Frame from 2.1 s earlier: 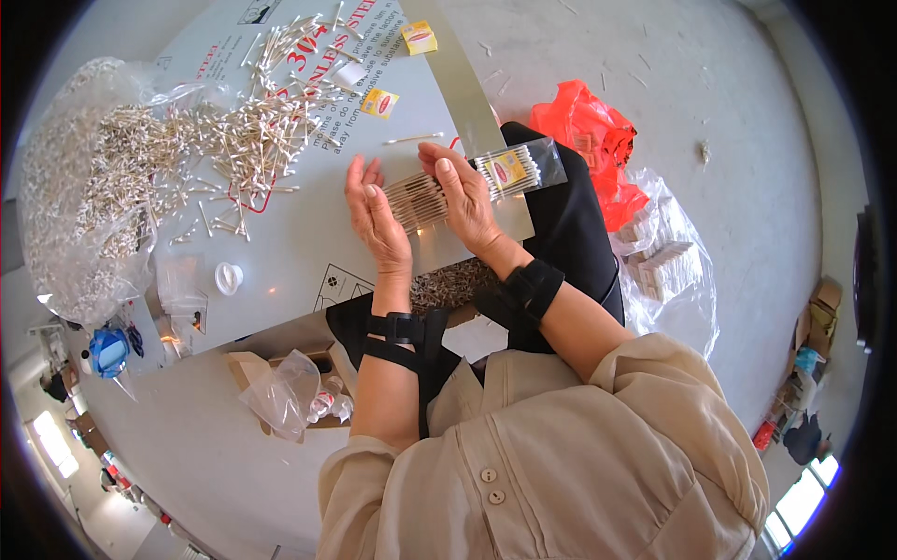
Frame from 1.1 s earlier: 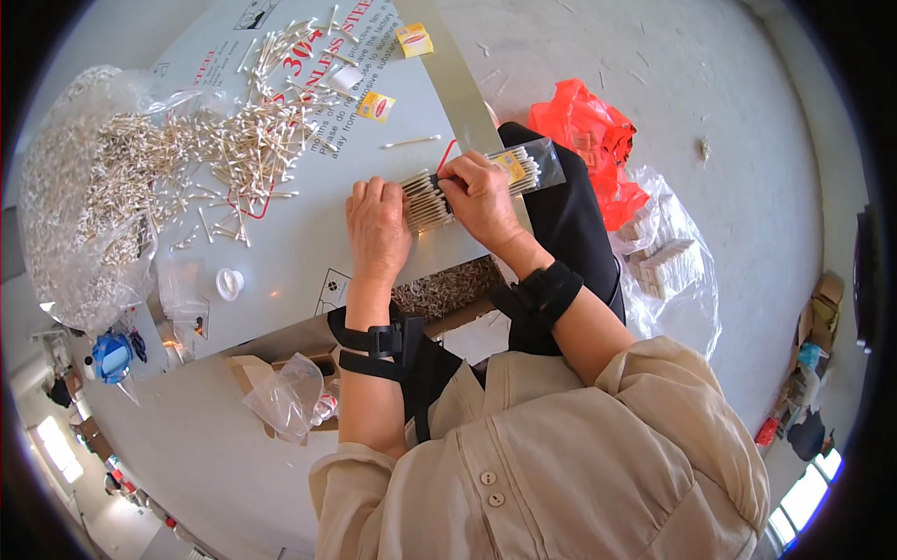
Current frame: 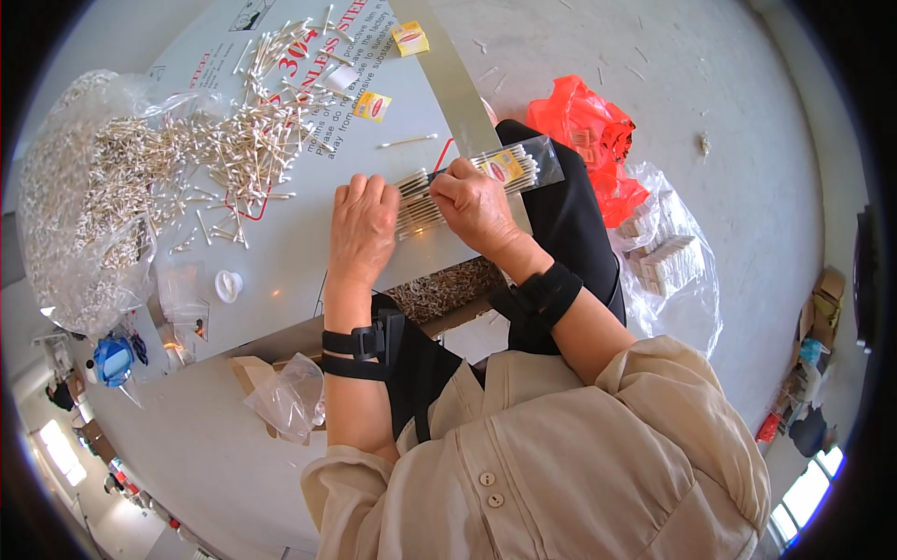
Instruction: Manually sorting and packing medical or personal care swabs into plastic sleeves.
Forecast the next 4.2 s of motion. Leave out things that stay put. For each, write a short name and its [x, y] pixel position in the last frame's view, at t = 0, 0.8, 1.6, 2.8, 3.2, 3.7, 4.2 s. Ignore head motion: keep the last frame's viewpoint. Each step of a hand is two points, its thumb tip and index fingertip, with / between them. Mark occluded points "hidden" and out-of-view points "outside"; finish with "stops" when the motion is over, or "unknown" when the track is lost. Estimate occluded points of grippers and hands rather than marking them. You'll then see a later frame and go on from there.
left hand: [384, 207]/[388, 207] [369, 194]/[353, 169] [388, 207]/[385, 203] [390, 206]/[385, 203] [391, 202]/[387, 199] [397, 185]/[391, 183] [391, 172]/[391, 170]
right hand: [438, 194]/[438, 194] [436, 175]/[425, 154] [434, 171]/[422, 159] [436, 176]/[432, 168] [438, 174]/[435, 168] [438, 168]/[429, 157] [441, 163]/[433, 151]

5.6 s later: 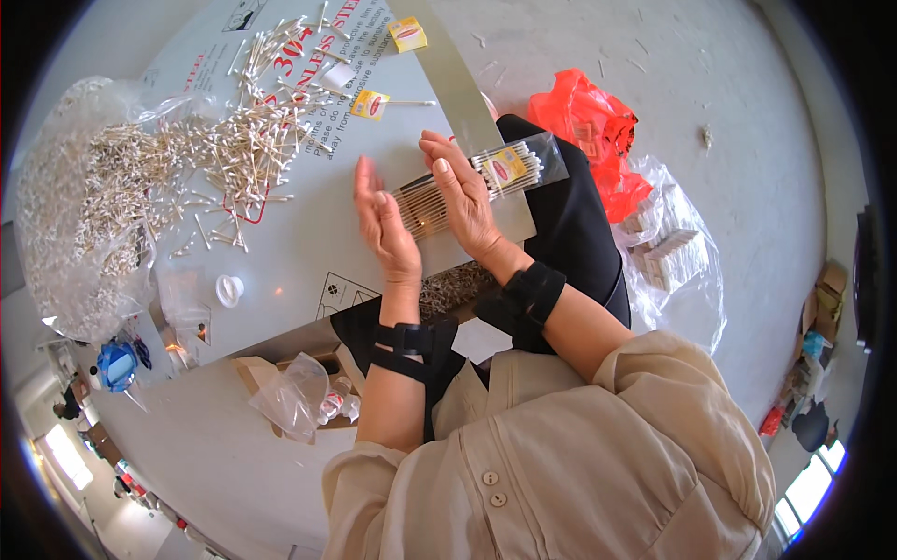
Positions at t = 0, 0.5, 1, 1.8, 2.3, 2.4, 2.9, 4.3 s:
left hand: [376, 190]/[361, 160] [439, 213]/[409, 170] [418, 219]/[369, 176] [436, 224]/[397, 178] [440, 223]/[397, 177] [445, 220]/[405, 173] [435, 220]/[387, 179] [428, 269]/[414, 258]
right hand: [438, 160]/[423, 144] [456, 147]/[435, 132] [450, 166]/[447, 158] [446, 164]/[444, 162] [440, 163]/[442, 160] [437, 162]/[439, 160] [436, 167]/[439, 168] [452, 270]/[472, 272]

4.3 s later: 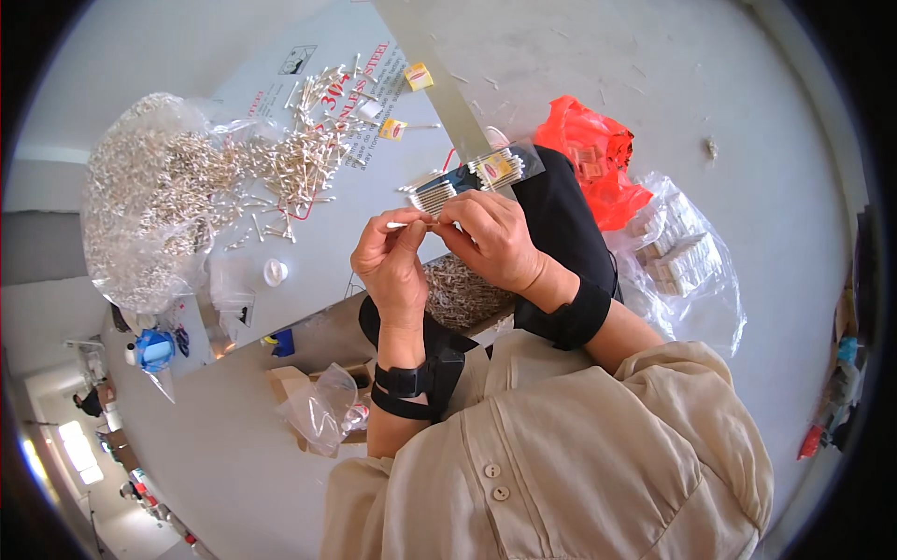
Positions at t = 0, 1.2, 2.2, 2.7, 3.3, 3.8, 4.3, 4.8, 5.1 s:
single cotton swab: [425, 220] [454, 261] hidden hidden hidden hidden hidden hidden hidden
left hand: [424, 222]/[414, 213] [445, 274]/[440, 265] [425, 244]/[415, 230] [420, 227]/[404, 212] [382, 198]/[371, 179] [456, 235]/[423, 191] [456, 234]/[423, 190] [432, 223]/[399, 188] [410, 201]/[402, 179]
right hand: [443, 225]/[453, 218] [476, 265]/[480, 257] [473, 218]/[480, 213] [470, 200]/[475, 191] [451, 183]/[450, 171] [460, 201]/[463, 198] [465, 200]/[465, 197] [494, 256]/[500, 248] [469, 228]/[476, 222]

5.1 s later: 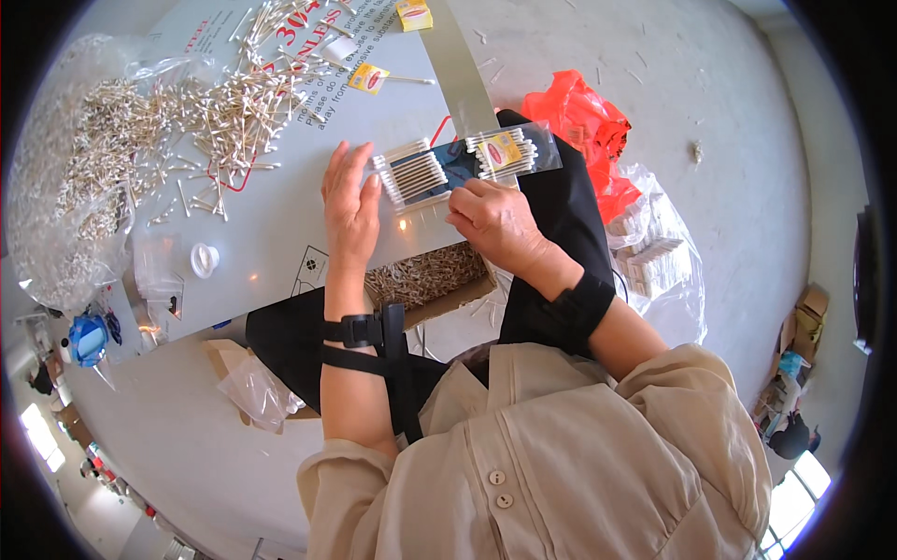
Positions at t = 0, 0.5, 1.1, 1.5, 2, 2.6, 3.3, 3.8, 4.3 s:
left hand: [379, 176]/[371, 145] [406, 182]/[406, 147] [435, 203]/[404, 150] [415, 199]/[392, 155] [422, 193]/[386, 146] [424, 192]/[391, 146] [442, 212]/[412, 154] [434, 221]/[391, 161] [420, 211]/[362, 168]
right hand: [452, 218]/[462, 211] [439, 199]/[449, 194] [455, 198]/[462, 193] [445, 220]/[447, 210] [436, 155]/[436, 145] [435, 140]/[440, 137] [453, 195]/[461, 184] [450, 201]/[463, 191] [458, 192]/[474, 188]

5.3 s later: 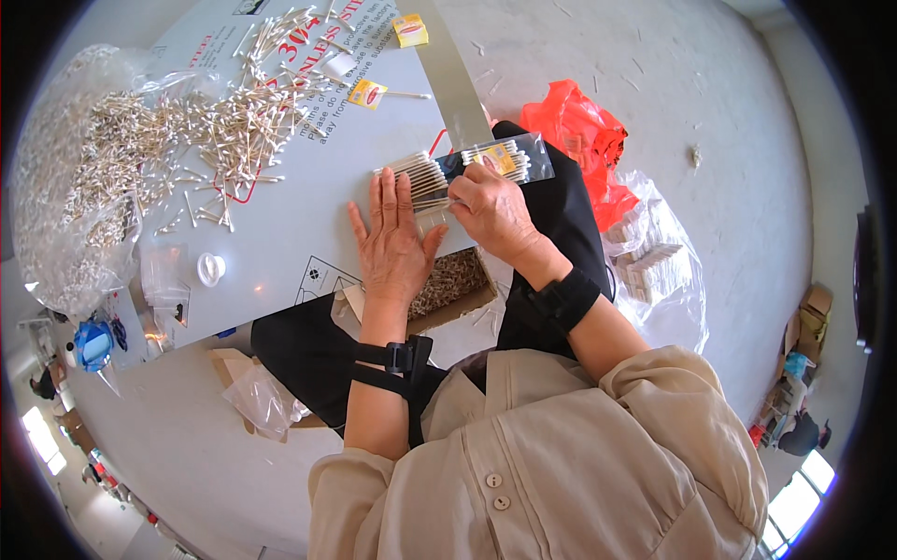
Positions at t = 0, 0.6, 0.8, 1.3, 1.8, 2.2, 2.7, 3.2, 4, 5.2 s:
right hand: [455, 206]/[457, 195] [453, 186]/[453, 180] [452, 192]/[455, 190] [449, 175]/[446, 169] [448, 171]/[445, 164] [443, 168]/[444, 170] [426, 162]/[430, 162] [423, 141]/[424, 136] [442, 216]/[422, 178] [462, 195]/[453, 165]

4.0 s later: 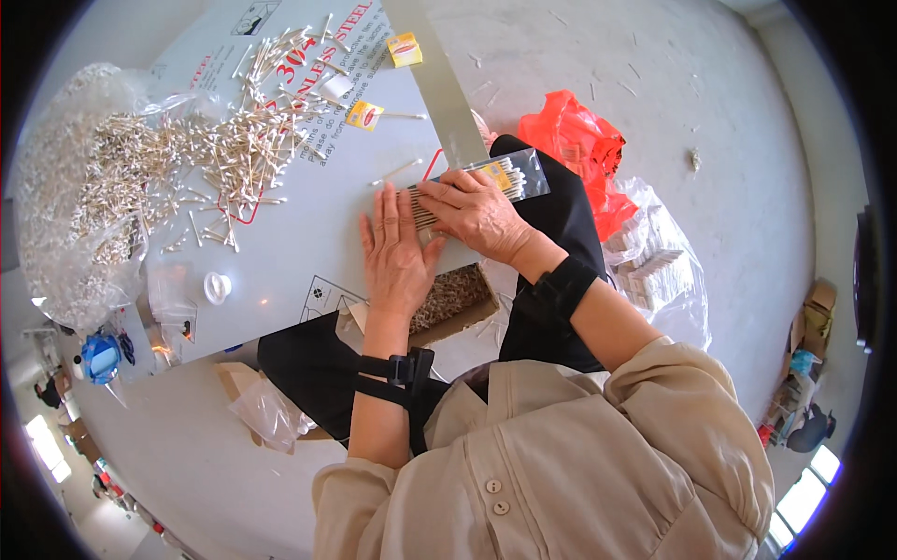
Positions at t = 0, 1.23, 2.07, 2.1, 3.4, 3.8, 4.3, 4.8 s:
row of cotton swabs: [425, 206] [428, 202] [430, 201] [430, 202] [449, 196] [462, 194] [463, 189] [471, 190]
dark flat metal plate: [446, 185] [446, 185] [446, 185] [446, 185] [447, 196] [448, 196] [464, 189] [457, 190]
left hand: [436, 236]/[400, 191] [445, 247]/[413, 194] [448, 243]/[413, 192] [449, 243]/[414, 192] [464, 233]/[430, 184] [478, 230]/[444, 179] [459, 189]/[432, 152] [481, 176]/[455, 143]
right hand: [441, 234]/[420, 197] [459, 213]/[449, 184] [451, 198]/[451, 197] [451, 197]/[451, 197] [485, 185]/[483, 143] [483, 191]/[476, 152] [531, 149]/[517, 134] [512, 155]/[492, 148]

